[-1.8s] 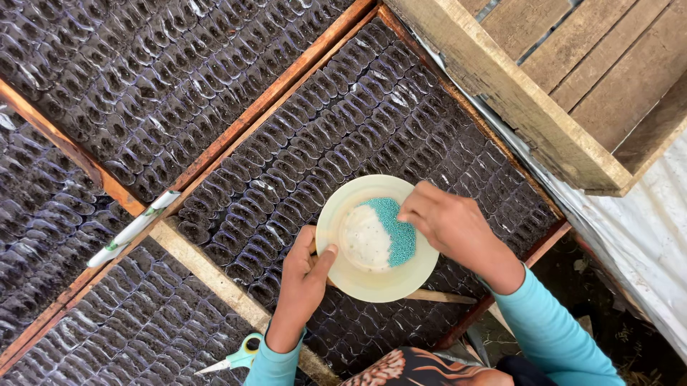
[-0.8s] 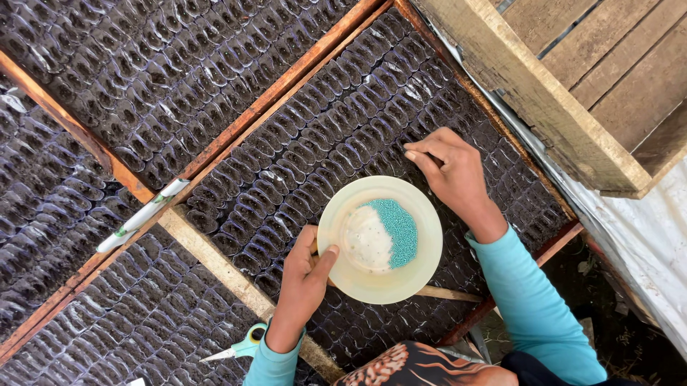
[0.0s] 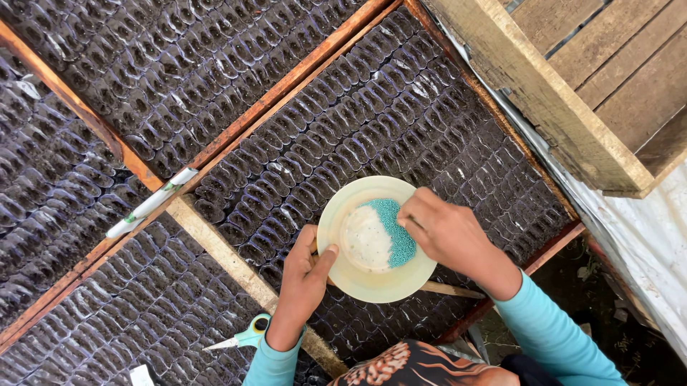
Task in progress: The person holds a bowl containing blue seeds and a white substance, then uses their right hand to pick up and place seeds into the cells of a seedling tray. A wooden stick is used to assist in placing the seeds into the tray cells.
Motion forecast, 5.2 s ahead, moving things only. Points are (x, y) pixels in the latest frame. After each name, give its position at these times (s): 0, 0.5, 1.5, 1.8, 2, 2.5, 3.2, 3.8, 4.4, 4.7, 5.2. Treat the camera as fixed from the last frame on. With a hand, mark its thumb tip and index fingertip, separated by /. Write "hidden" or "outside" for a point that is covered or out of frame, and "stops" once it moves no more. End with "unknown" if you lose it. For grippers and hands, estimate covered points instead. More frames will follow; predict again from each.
pale plastic bowl of blue seeds: (379, 239) (373, 245) (366, 247) (365, 250) (367, 248) (359, 253) (353, 265) (354, 274) (343, 279) (343, 281) (349, 288)
left hand: (334, 246)/(339, 239) (329, 252)/(334, 243) (321, 255)/(324, 250) (320, 256)/(324, 251) (320, 256)/(325, 249) (314, 261)/(317, 255) (308, 274)/(313, 265) (307, 284)/(312, 275) (297, 291)/(303, 280) (296, 293)/(303, 280) (298, 299)/(307, 292)
right hand: (404, 222)/(407, 220) (404, 155)/(406, 154) (397, 176)/(400, 177) (395, 180)/(399, 178) (394, 232)/(394, 225) (386, 215)/(394, 218) (375, 170)/(377, 171) (394, 250)/(393, 259) (371, 185)/(372, 191) (378, 191)/(379, 190) (377, 264)/(382, 266)

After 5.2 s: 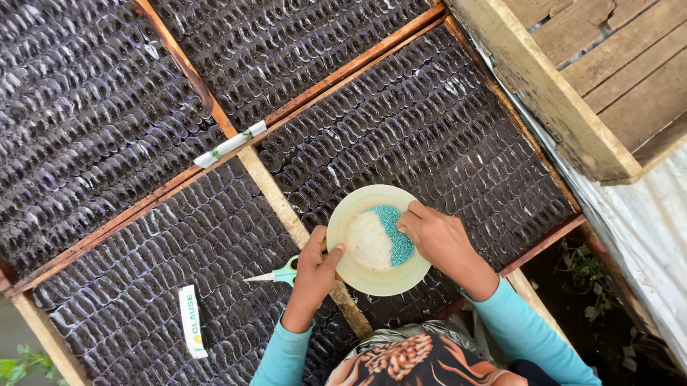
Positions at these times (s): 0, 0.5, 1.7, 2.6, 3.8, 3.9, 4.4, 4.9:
pale plastic bowl of blue seeds: (381, 240) (372, 247) (364, 253) (360, 257) (357, 281) (357, 283) (359, 282) (352, 287)
left hand: (337, 243)/(344, 240) (330, 251)/(338, 246) (324, 259)/(331, 257) (318, 266)/(326, 258) (317, 291)/(324, 286) (317, 293)/(324, 287) (319, 294)/(325, 288) (311, 298)/(319, 292)
right hand: (405, 227)/(409, 230) (405, 171)/(403, 174) (390, 238)/(394, 239) (383, 186)/(387, 196) (362, 182)/(367, 184) (359, 181)/(362, 187) (380, 264)/(379, 260) (365, 226)/(366, 231)

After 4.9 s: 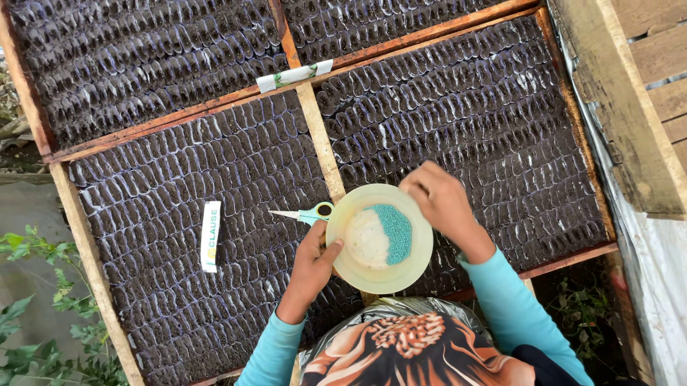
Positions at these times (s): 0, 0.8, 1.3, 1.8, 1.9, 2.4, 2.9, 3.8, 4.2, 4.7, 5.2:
pale plastic bowl of blue seeds: (379, 238) (378, 242) (374, 242) (371, 244) (370, 243) (367, 242) (366, 245) (361, 253) (359, 254) (353, 260) (342, 263)
left hand: (338, 238)/(346, 235) (336, 242)/(344, 236) (332, 243)/(340, 239) (329, 245)/(335, 242) (328, 246)/(335, 243) (324, 246)/(330, 241) (323, 249)/(329, 246) (316, 257)/(323, 253) (314, 260)/(321, 255) (309, 266)/(316, 261) (298, 268)/(305, 263)
right hand: (405, 186)/(405, 190) (402, 157)/(403, 160) (397, 172)/(396, 177) (398, 227)/(400, 226) (395, 227)/(399, 227) (381, 221)/(389, 226) (381, 156)/(391, 167) (358, 159)/(373, 171) (363, 179)/(375, 191) (377, 243)/(383, 245) (358, 183)/(358, 185)

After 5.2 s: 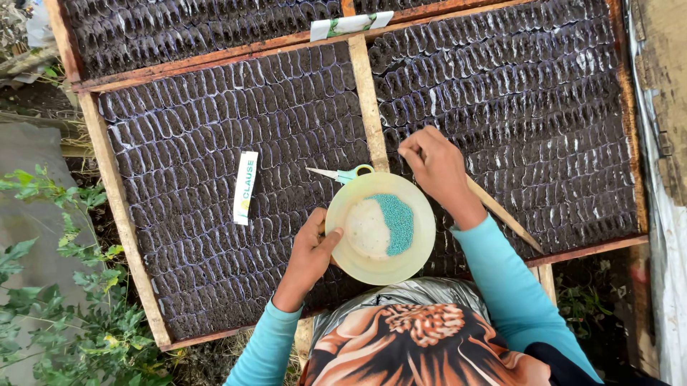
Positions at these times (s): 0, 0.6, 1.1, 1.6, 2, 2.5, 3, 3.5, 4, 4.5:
right hand: (405, 149)/(405, 151) (407, 216)/(404, 214) (400, 209)/(403, 215) (401, 157)/(407, 163) (414, 154)/(417, 160) (409, 211)/(407, 212) (406, 221)/(417, 224) (427, 152)/(433, 165) (425, 150)/(435, 159) (433, 149)/(439, 157)

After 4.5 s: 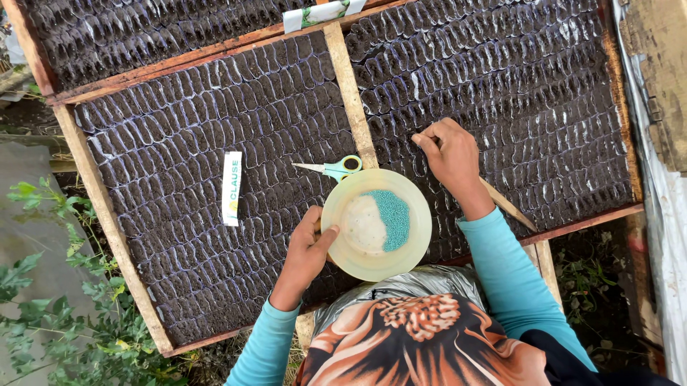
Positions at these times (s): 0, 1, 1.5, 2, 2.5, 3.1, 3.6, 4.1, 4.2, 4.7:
pale plastic bowl of blue seeds: (377, 225) (378, 226) (375, 218) (391, 218) (395, 203) (401, 201) (405, 206) stops
pointed wooden stick: (491, 191) (419, 128) (349, 99) stops
left hand: (334, 226)/(339, 222) (333, 227)/(341, 222) (331, 219)/(339, 219) (348, 212)/(355, 212) (358, 200)/(362, 197) (364, 197)/(364, 197) (365, 203)/(365, 201) stops
right hand: (417, 134)/(424, 142) (412, 134)/(404, 129) (398, 185)/(402, 194) (429, 193)/(425, 206) (433, 193)/(428, 197) (429, 190)/(428, 190) (432, 136)/(429, 135) (442, 193)/(434, 189) (447, 195)/(437, 196) (429, 189)/(431, 194)

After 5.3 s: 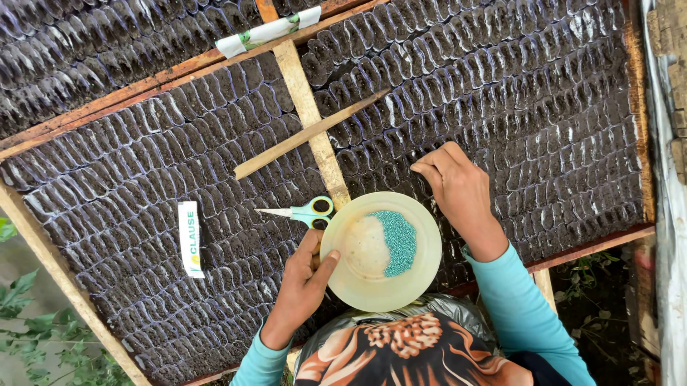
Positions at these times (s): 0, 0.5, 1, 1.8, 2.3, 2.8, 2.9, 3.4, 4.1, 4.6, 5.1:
pale plastic bowl of blue seeds: (381, 252) (382, 253) (386, 251) (393, 241) (396, 241) (401, 240) (401, 238) (403, 240) (407, 240) (412, 238) (418, 231)
left hand: (335, 253)/(335, 251) (337, 253)/(334, 253) (341, 252)/(335, 255) (347, 241)/(348, 239) (351, 241)/(349, 240) (357, 240)/(356, 237) (356, 238)/(356, 235) (350, 236)/(360, 230) (355, 238)/(363, 222) (358, 234)/(366, 228) (366, 225)/(375, 223)
right hand: (417, 163)/(423, 167) (425, 160)/(430, 166) (432, 158)/(431, 158) (434, 201)/(432, 204) (442, 175)/(442, 174) (445, 225)/(437, 231) (433, 220)/(437, 231) (447, 150)/(460, 162) (461, 142)/(467, 153) (453, 219)/(456, 232) (456, 217)/(458, 229)

